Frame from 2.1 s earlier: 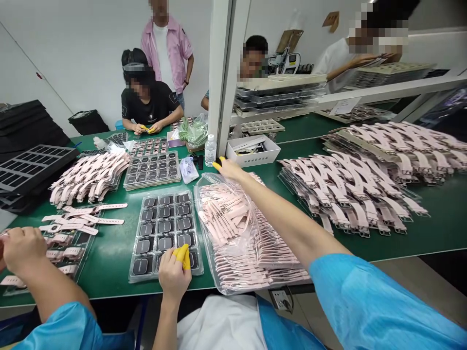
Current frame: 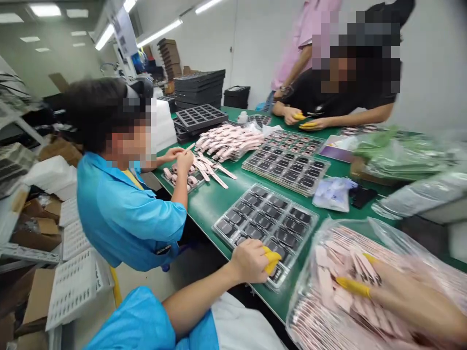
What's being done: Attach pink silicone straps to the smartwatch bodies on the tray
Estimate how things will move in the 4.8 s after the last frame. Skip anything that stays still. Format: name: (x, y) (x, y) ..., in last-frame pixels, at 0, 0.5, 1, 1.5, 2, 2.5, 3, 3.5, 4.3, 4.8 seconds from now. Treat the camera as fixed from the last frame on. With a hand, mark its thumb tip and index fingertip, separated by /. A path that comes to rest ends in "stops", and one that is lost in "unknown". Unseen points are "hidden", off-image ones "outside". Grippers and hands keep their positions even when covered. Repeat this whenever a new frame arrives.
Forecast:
bunch of pink straps: hidden outside (386, 256) (383, 255) (426, 261) stops
smartwatch body: (301, 215) (301, 215) (301, 215) (301, 215) (301, 215) (301, 215) (306, 205) (319, 195) (331, 209) (340, 221)
pink silicone strap: hidden hidden hidden hidden hidden hidden (360, 227) (337, 231) (363, 230) (355, 234)
left hand: (272, 263)/(271, 258) (269, 252)/(277, 253) (270, 250)/(275, 253) (273, 250)/(282, 250) (271, 251)/(282, 249) (301, 220)/(310, 214) (306, 207)/(308, 209) (333, 198)/(324, 193) (342, 216)/(351, 210) (330, 224)/(372, 224)

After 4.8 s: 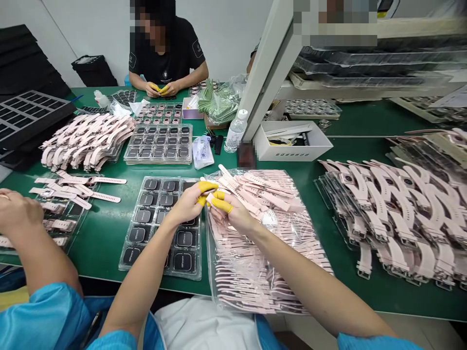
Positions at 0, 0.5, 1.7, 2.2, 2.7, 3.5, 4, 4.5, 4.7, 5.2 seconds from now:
smartwatch body: (207, 193) (206, 191) (203, 191) (201, 190) (168, 175) (206, 191) (203, 194) (205, 194) (201, 189) (190, 182)
pink silicone strap: (214, 204) (215, 203) (219, 201) (222, 200) (191, 194) (213, 216) (211, 217) (208, 216) (200, 222) (173, 178)
pink silicone strap: hidden hidden hidden hidden (210, 187) (222, 202) (220, 206) (220, 209) (216, 196) (207, 190)
left hand: (203, 199)/(220, 186) (203, 196)/(216, 184) (206, 195)/(214, 191) (208, 194)/(211, 184) (178, 170)/(174, 169) (205, 195)/(217, 183) (205, 198)/(216, 190) (208, 198)/(217, 188) (203, 192)/(209, 178) (174, 181)/(183, 181)
right hand: (210, 199)/(215, 206) (214, 192)/(220, 201) (213, 191)/(215, 197) (214, 187)/(213, 196) (208, 196)/(214, 200) (213, 193)/(215, 196) (211, 197)/(214, 198) (212, 195)/(214, 198) (211, 194)/(216, 199) (218, 197)/(220, 198)

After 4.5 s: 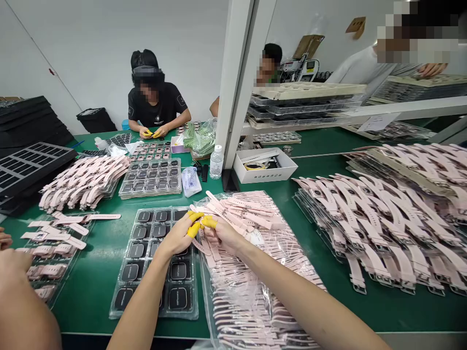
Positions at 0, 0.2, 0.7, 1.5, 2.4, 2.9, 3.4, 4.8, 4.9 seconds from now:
smartwatch body: (196, 222) (192, 218) (183, 212) stops
pink silicone strap: (198, 244) (192, 250) (165, 208) stops
pink silicone strap: (209, 235) (205, 223) (197, 218) stops
smartwatch body: hidden hidden hidden (158, 218) (194, 224) (194, 225) (193, 226) (195, 226) (198, 225)
pink silicone strap: hidden hidden hidden (207, 234) (203, 237) (204, 237) (205, 239) (204, 250) (206, 249)
left hand: (198, 226)/(206, 215) (193, 220)/(198, 206) (168, 212)/(176, 211) (161, 219)/(164, 218) (193, 230)/(203, 217) (193, 229)/(202, 216) (196, 230)/(203, 223) (197, 230)/(206, 219) (196, 230)/(205, 218)
right hand: (200, 222)/(204, 225) (199, 221)/(206, 226) (208, 224)/(211, 225) (217, 233)/(214, 234) (195, 232)/(201, 237) (199, 226)/(201, 231) (198, 228)/(203, 231) (195, 231)/(205, 241) (196, 229)/(205, 239)

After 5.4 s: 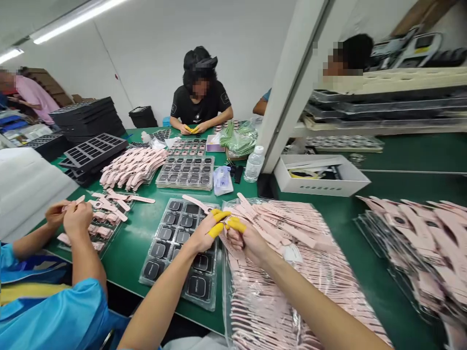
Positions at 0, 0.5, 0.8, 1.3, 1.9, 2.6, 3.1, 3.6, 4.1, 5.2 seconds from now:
smartwatch body: (220, 221) (222, 221) (222, 219) (221, 217) (187, 199) (193, 204) stops
pink silicone strap: (227, 243) (229, 243) (230, 244) (227, 241) (158, 197) (170, 196) (178, 196) stops
pink silicone strap: (235, 236) (237, 237) (237, 237) (237, 237) (198, 202) (203, 210) stops
smartwatch body: hidden hidden hidden hidden hidden hidden (173, 204) (171, 199) (206, 210) (211, 212)
pink silicone strap: hidden hidden hidden hidden hidden (237, 250) (235, 253) (228, 247) (223, 249) (235, 234)
left hand: (223, 225)/(232, 215) (223, 222)/(232, 217) (224, 223)/(232, 215) (224, 221)/(228, 208) (186, 202)/(189, 201) (183, 197)/(183, 195) (172, 206)/(175, 202) (175, 199)/(175, 196) (211, 212)/(213, 208) (217, 214)/(214, 211)
right hand: (227, 222)/(232, 229) (228, 224)/(229, 225) (229, 223)/(232, 225) (226, 219)/(230, 224) (233, 217)/(233, 215) (247, 255)/(233, 251) (243, 260)/(230, 257) (241, 260)/(228, 252) (222, 258)/(224, 251) (232, 216)/(224, 226)

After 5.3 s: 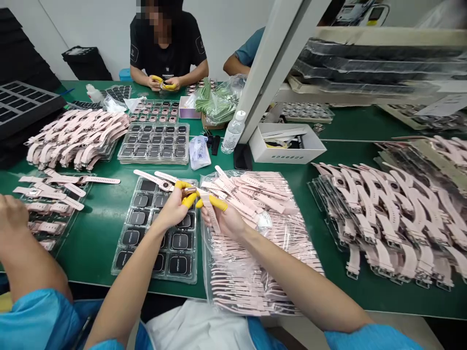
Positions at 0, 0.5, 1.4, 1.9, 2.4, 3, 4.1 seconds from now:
smartwatch body: (188, 193) (196, 198) (202, 198) (199, 194) (164, 178) (184, 187) (202, 199)
pink silicone strap: (212, 214) (204, 209) (222, 208) (227, 213) (188, 194) (202, 215) (213, 226)
pink silicone strap: hidden hidden hidden hidden (215, 218) (209, 198) (219, 212)
left hand: (195, 194)/(193, 189) (194, 203)/(208, 193) (197, 202)/(204, 193) (197, 197)/(198, 189) (168, 176)/(160, 175) (189, 186)/(187, 180) (197, 200)/(205, 191)
right hand: (206, 195)/(202, 205) (202, 203)/(204, 209) (204, 198)/(208, 203) (206, 194)/(202, 200) (195, 205)/(195, 216) (199, 203)/(204, 207) (202, 200)/(204, 203)

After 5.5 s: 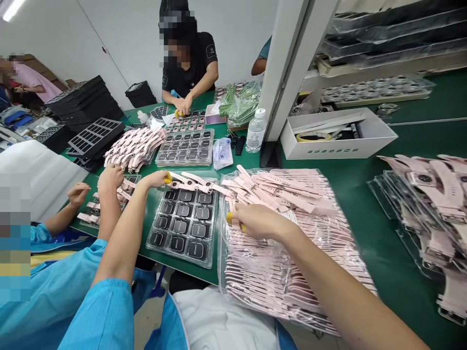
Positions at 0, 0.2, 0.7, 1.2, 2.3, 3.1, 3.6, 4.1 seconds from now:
smartwatch body: hidden hidden (190, 190) (203, 190) (212, 197) (215, 197) (216, 201) (189, 186)
pink silicone strap: hidden hidden hidden (228, 194) (221, 207) (225, 205) (225, 210) (205, 193)
left hand: (169, 182)/(171, 182) (170, 179)/(169, 178) (191, 191)/(192, 189) (204, 196)/(206, 198) (209, 200)/(221, 192) (212, 199)/(222, 189) (216, 204)/(225, 196) (195, 183)/(196, 181)
right hand: (249, 224)/(234, 228) (244, 223)/(241, 229) (224, 208)/(226, 207) (227, 184)/(227, 195) (213, 201)/(215, 204) (219, 197)/(219, 200) (219, 202)/(223, 206) (210, 198)/(216, 210)

